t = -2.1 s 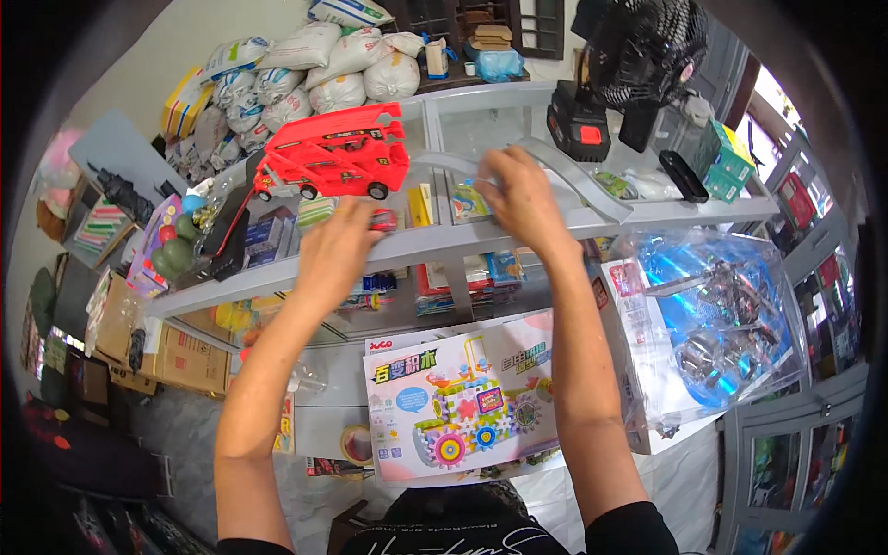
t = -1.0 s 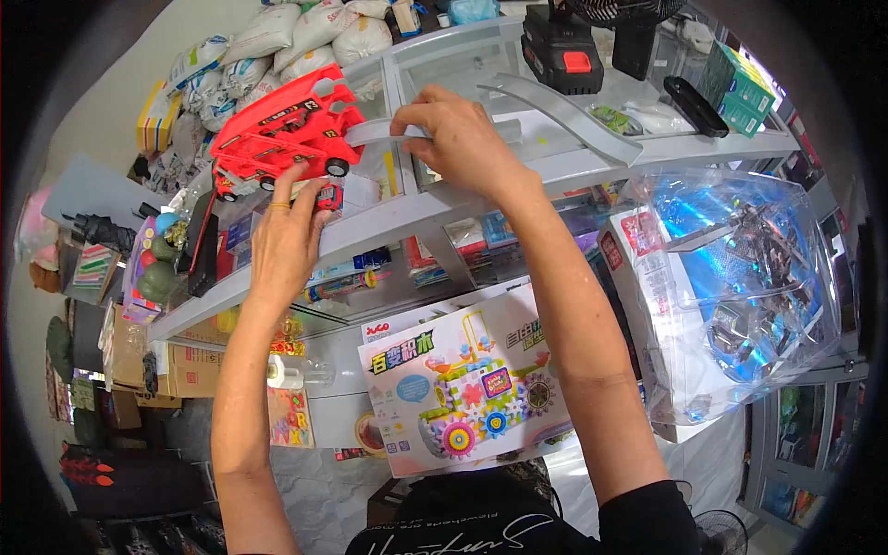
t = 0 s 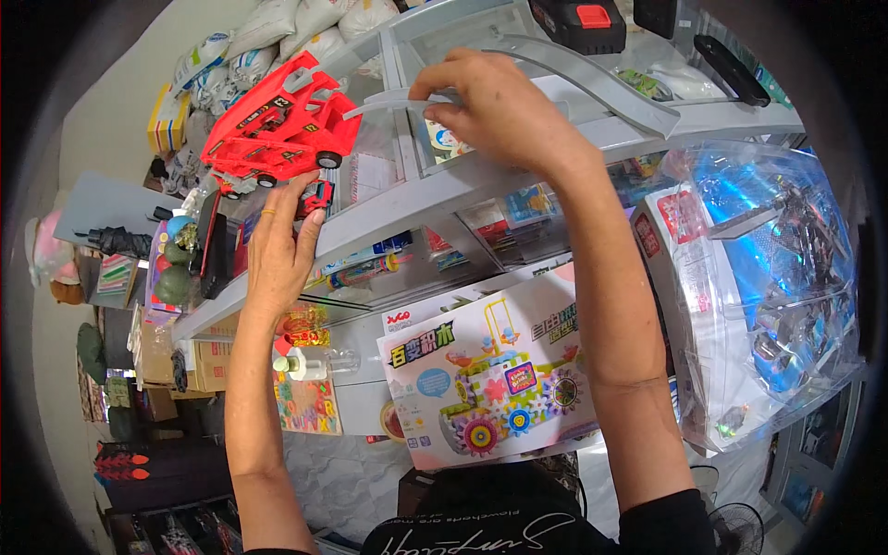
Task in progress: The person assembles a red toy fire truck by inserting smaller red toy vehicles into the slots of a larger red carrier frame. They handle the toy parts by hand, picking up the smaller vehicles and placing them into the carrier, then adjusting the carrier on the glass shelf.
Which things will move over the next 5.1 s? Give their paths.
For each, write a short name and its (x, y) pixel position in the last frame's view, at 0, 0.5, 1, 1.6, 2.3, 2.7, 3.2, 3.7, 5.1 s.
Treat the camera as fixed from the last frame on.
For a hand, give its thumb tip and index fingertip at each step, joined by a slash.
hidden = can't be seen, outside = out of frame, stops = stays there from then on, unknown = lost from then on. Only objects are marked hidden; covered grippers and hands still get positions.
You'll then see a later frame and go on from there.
small red toy fire truck: (316, 196) (313, 199) (311, 200) (313, 199) (389, 167) (473, 59) (424, 70) stops
curved gray plastic ramp: (416, 99) (403, 97) (372, 116) (418, 109) (418, 109) (418, 109) (408, 108) (425, 106) (429, 107)
left hand: (321, 210)/(313, 174) (318, 208)/(303, 175) (323, 209)/(303, 180) (289, 197)/(279, 179) (301, 197)/(302, 183) (311, 196)/(308, 185) stops
right hand: (433, 112)/(423, 98) (421, 105)/(411, 90) (395, 127)/(377, 116) (374, 178)/(374, 165) (405, 170)/(405, 141) (487, 67)/(491, 46) (420, 108)/(425, 76) (449, 123)/(448, 86) (450, 119)/(451, 92)

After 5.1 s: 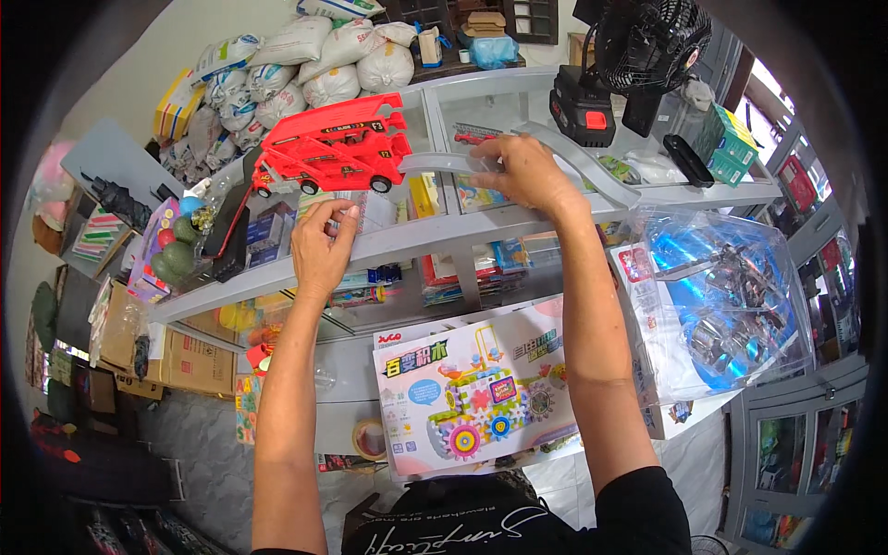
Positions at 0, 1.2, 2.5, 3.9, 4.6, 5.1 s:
small red toy fire truck: (476, 136) (476, 136) (476, 136) (476, 136) (505, 137) (553, 150)
curved gray plastic ramp: (465, 164) (564, 133) (493, 162) (468, 162) (468, 162) (497, 165)
curved gray plastic ramp: (583, 161) (583, 161) (565, 147) stops
left hand: (355, 210)/(349, 206) (558, 189)/(537, 125) (488, 182)/(486, 146) (421, 215)/(414, 209) (432, 217)/(421, 202) (501, 204)/(487, 159)
right hand: (478, 177)/(482, 156) (517, 170)/(502, 157) (589, 187)/(591, 179) (509, 132)/(510, 118) (527, 135)/(520, 132) (574, 153)/(575, 143)

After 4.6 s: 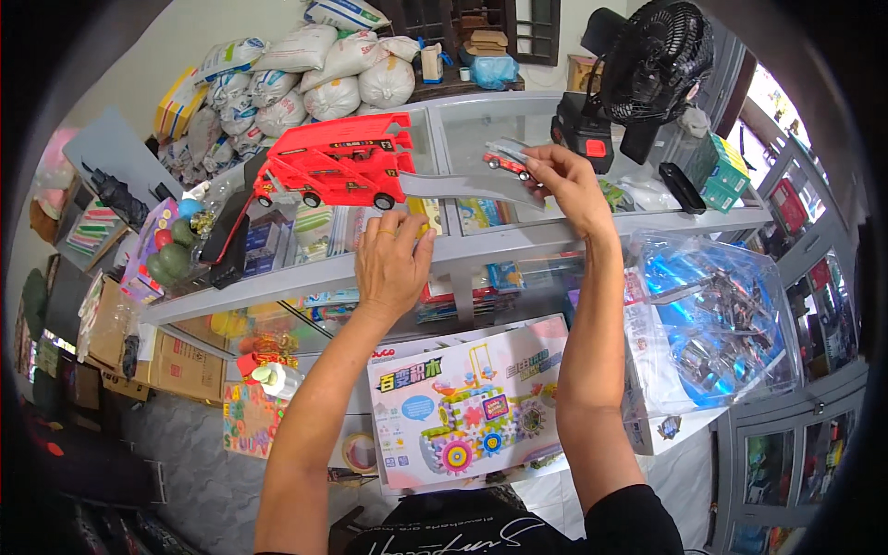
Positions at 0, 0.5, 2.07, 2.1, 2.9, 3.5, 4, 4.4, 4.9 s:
small red toy fire truck: (508, 161) (553, 175) (549, 197) (549, 199) (513, 189) (439, 189) (420, 183) (427, 183) (411, 182)
curved gray plastic ramp: (472, 185) (498, 188) (500, 192) (500, 194) (481, 190) (414, 187) stops
left hand: (433, 236)/(422, 221) (501, 227)/(489, 182) (505, 232)/(491, 190) (505, 232)/(491, 190) (499, 228)/(479, 189) (405, 218)/(380, 192) (410, 221)/(384, 195) (412, 219)/(386, 194) (401, 218)/(381, 197)
right hand: (530, 160)/(522, 156) (574, 179)/(574, 169) (572, 209)/(572, 193) (572, 209)/(572, 193) (540, 197)/(535, 177) (465, 188)/(467, 174) (443, 190)/(441, 176) (442, 187)/(435, 173) (434, 186)/(427, 172)

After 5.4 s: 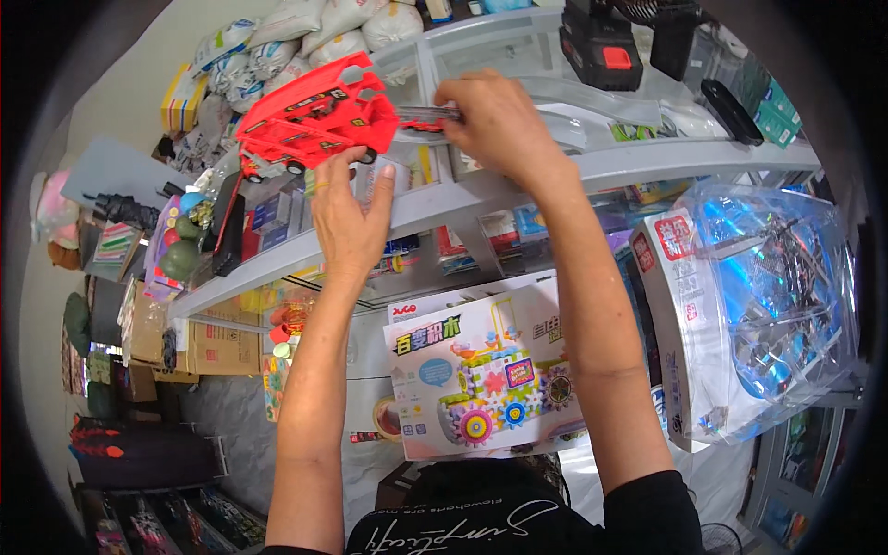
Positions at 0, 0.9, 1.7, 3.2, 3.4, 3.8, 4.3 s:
large red toy carrier truck: (318, 121) (318, 121) (312, 121) (331, 103) (327, 105) (333, 103) (339, 102)
small red toy fire truck: (426, 121) (475, 88) stops
left hand: (388, 168)/(364, 151) (348, 182)/(328, 166) (367, 168)/(342, 145) (366, 169)/(343, 145) (364, 169)/(344, 150) (364, 171)/(345, 145) (330, 166)/(302, 156)
right hand: (451, 118)/(448, 103) (468, 90)/(478, 57) (360, 84)/(353, 50) (412, 116)/(429, 82) (393, 122)/(404, 87) (404, 121)/(420, 96) (380, 152)/(415, 113)

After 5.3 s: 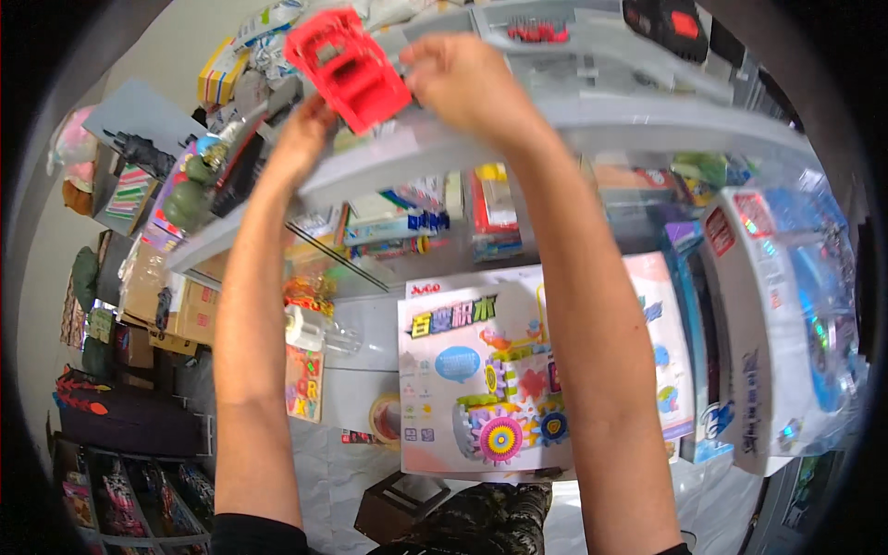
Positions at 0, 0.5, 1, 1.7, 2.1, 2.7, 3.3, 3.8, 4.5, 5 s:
large red toy carrier truck: (347, 69) (363, 65) (366, 61) (361, 64) (355, 62) (361, 61) (370, 59) (351, 53) (351, 53) (370, 45)
small red toy fire truck: (538, 31) (538, 31) (543, 28) (549, 32) (518, 24) (518, 24) (558, 44) (532, 98) hidden hidden
left hand: (339, 106)/(337, 91) (347, 92)/(350, 92) (342, 94)/(349, 92) (330, 105)/(337, 96) (349, 105)/(345, 94) (368, 102)/(362, 95) (376, 98)/(372, 94) (350, 89)/(355, 91) (336, 104)/(320, 98) (402, 120)/(360, 85)
right hand: (418, 75)/(412, 59) (447, 45)/(449, 38) (553, 33)/(565, 12) (565, 22)/(575, 5) (548, 22)/(551, 15) (518, 65)/(524, 60) (572, 43)/(587, 37) (546, 110)/(579, 107) (348, 151)/(359, 119) (431, 40)/(475, 18)

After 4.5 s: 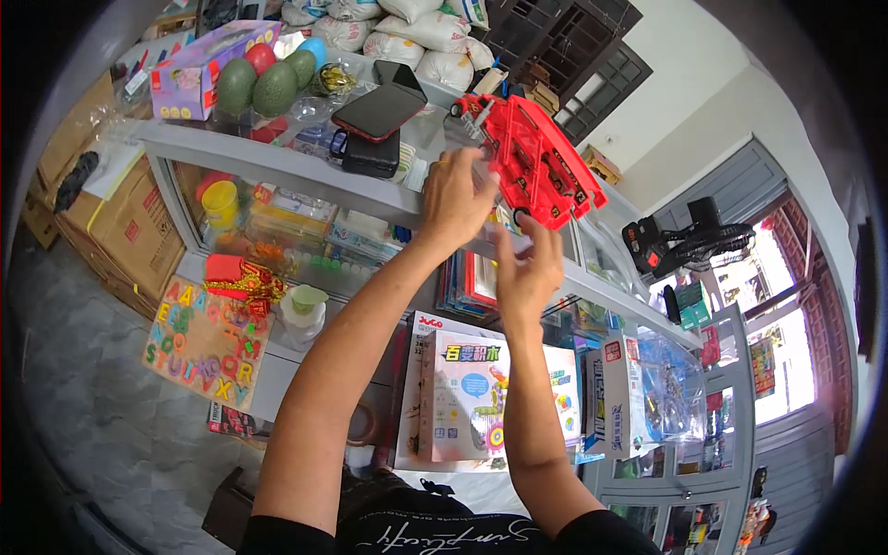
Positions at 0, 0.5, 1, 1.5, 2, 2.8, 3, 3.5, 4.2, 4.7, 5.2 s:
large red toy carrier truck: (537, 160) (538, 160) (539, 166) (543, 169) (550, 174) (555, 178) stops
left hand: (496, 176)/(478, 152) (524, 226)/(505, 170) (523, 233)/(503, 182) (525, 237)/(509, 193) (527, 239)/(514, 188) (527, 240)/(517, 188) (531, 239)/(512, 185) (519, 142)/(520, 142) (536, 148)/(529, 152) (534, 149)/(527, 153) (530, 149)/(522, 153)
right hand: (506, 231)/(528, 220) (581, 211)/(594, 208) (588, 214)/(592, 216) (598, 220)/(602, 218) (610, 228)/(614, 220) (618, 234)/(615, 231) (615, 237)/(611, 237) (552, 255)/(577, 232) (536, 252)/(557, 216) (539, 237)/(549, 233) (539, 235)/(547, 235)

